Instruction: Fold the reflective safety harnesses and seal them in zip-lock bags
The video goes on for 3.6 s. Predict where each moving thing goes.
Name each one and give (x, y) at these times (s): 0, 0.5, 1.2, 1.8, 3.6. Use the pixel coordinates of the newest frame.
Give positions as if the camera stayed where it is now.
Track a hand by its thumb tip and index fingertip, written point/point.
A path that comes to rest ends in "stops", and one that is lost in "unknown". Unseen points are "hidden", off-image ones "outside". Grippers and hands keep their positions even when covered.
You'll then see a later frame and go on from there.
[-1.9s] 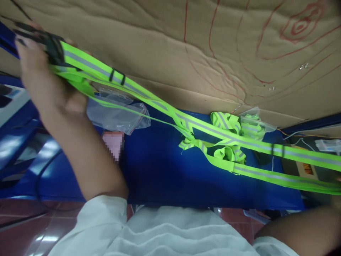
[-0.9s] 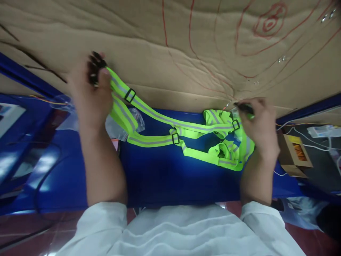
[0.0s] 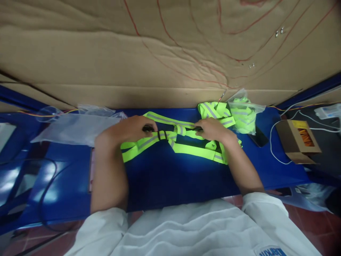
neon green reflective harness with black buckle: (176, 138) (178, 134) (177, 136) (176, 150) (184, 122)
left hand: (154, 134)/(156, 133) (154, 126)/(157, 126) (165, 134)/(160, 136) (174, 144)/(172, 143) unknown
right hand: (197, 133)/(194, 129) (203, 123)/(201, 122) (194, 154)/(196, 155) (182, 151)/(166, 134) outside

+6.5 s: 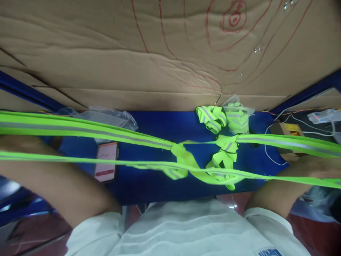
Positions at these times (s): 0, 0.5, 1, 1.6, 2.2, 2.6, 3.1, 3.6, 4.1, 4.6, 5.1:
neon green reflective harness with black buckle: hidden hidden (181, 165) (185, 149) (184, 146) (186, 142) (185, 138) (186, 136) (185, 135) (182, 140) (186, 138)

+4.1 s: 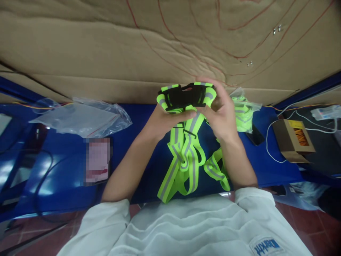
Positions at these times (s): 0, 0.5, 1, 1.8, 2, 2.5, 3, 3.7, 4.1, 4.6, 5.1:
neon green reflective harness with black buckle: (186, 137) (182, 142) (187, 139) (182, 142) (183, 138) (193, 129) (181, 136) (188, 122) (188, 123) (200, 114) (200, 106)
left hand: (198, 116)/(192, 99) (199, 122)/(194, 110) (204, 128)/(201, 121) (199, 132)/(197, 128) (200, 133)/(199, 132) (199, 142)/(196, 145) (200, 133)/(196, 135) (202, 134)/(200, 139) (203, 134)/(205, 131) (199, 131)/(199, 131) (210, 128)/(207, 119)
right hand: (193, 103)/(198, 74) (194, 114)/(187, 99) (207, 99)/(203, 95) unknown

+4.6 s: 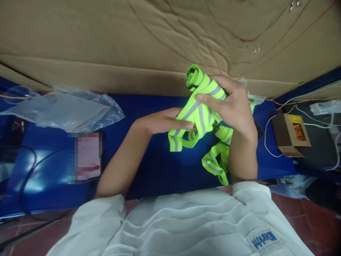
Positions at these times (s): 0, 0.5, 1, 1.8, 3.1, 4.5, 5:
neon green reflective harness with black buckle: (200, 107) (201, 97) (199, 117) (183, 117) (190, 106) (185, 111) (190, 101)
left hand: (199, 126)/(198, 125) (210, 123)/(207, 113) (199, 138)/(198, 128) (189, 120)/(189, 113) (199, 128)/(199, 121) (199, 135)/(201, 128) (195, 121)/(184, 122)
right hand: (196, 95)/(198, 83) (195, 93)/(197, 75) (203, 90)/(197, 93) (181, 109)/(180, 92) (202, 77)/(188, 88) (177, 115)/(177, 82) (185, 95)/(187, 102)

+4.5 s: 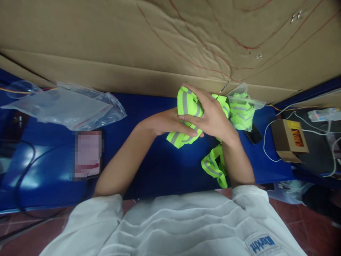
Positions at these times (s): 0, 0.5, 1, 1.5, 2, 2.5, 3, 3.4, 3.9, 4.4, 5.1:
neon green reflective harness with black buckle: (188, 112) (193, 103) (190, 112) (185, 114) (175, 91) (193, 106) (191, 106) (210, 91) (209, 90) (203, 91) (199, 98)
clear zip-lock bag: (60, 107) (60, 107) (60, 107) (60, 107) (60, 107) (60, 107) (60, 107) (60, 107) (106, 118) (119, 117) (153, 107)
left hand: (200, 136)/(202, 129) (197, 123)/(186, 123) (189, 139)/(197, 86) (186, 138)/(194, 86) (180, 87)/(172, 76) (190, 83)/(197, 105) (190, 78)/(195, 99) (111, 125)/(107, 83) (127, 128)/(123, 99) (146, 132)/(147, 101) (193, 125)/(177, 67)
right hand: (180, 116)/(182, 84) (189, 97)/(190, 103) (199, 85)/(188, 105) (191, 88)/(179, 102) (196, 94)/(183, 80) (183, 115)/(182, 89) (185, 120)/(181, 100) (204, 97)/(210, 75) (205, 96)/(219, 74) (200, 93)/(206, 75) (195, 100)/(201, 84)

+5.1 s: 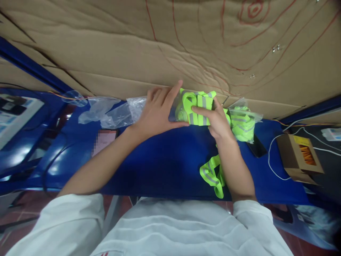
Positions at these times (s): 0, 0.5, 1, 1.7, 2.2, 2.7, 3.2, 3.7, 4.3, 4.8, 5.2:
neon green reflective harness with black buckle: (196, 107) (200, 105) (196, 111) (195, 112) (195, 112) (196, 116) (188, 122) (192, 117) (192, 117) (192, 122) (186, 110)
clear zip-lock bag: (157, 109) (163, 105) (164, 108) (161, 110) (161, 111) (164, 113) (159, 123) (164, 116) (172, 115) (167, 119) (163, 110)
left hand: (191, 129)/(180, 84) (193, 120)/(188, 77) (195, 124)/(196, 89) (190, 125)/(188, 94) (194, 127)/(194, 99) (199, 129)/(198, 99) (192, 134)/(194, 92) (189, 128)/(192, 96) (189, 130)/(190, 95) (188, 128)/(196, 101) (187, 119)/(190, 87)
right hand: (192, 107)/(199, 96) (197, 105)/(207, 95) (191, 113)/(192, 98) (192, 115)/(196, 102) (192, 117)/(194, 104) (193, 114)/(191, 112) (184, 123)/(181, 119) (190, 105)/(187, 106) (190, 104)/(191, 106) (193, 105)/(192, 108) (187, 109)/(185, 100)

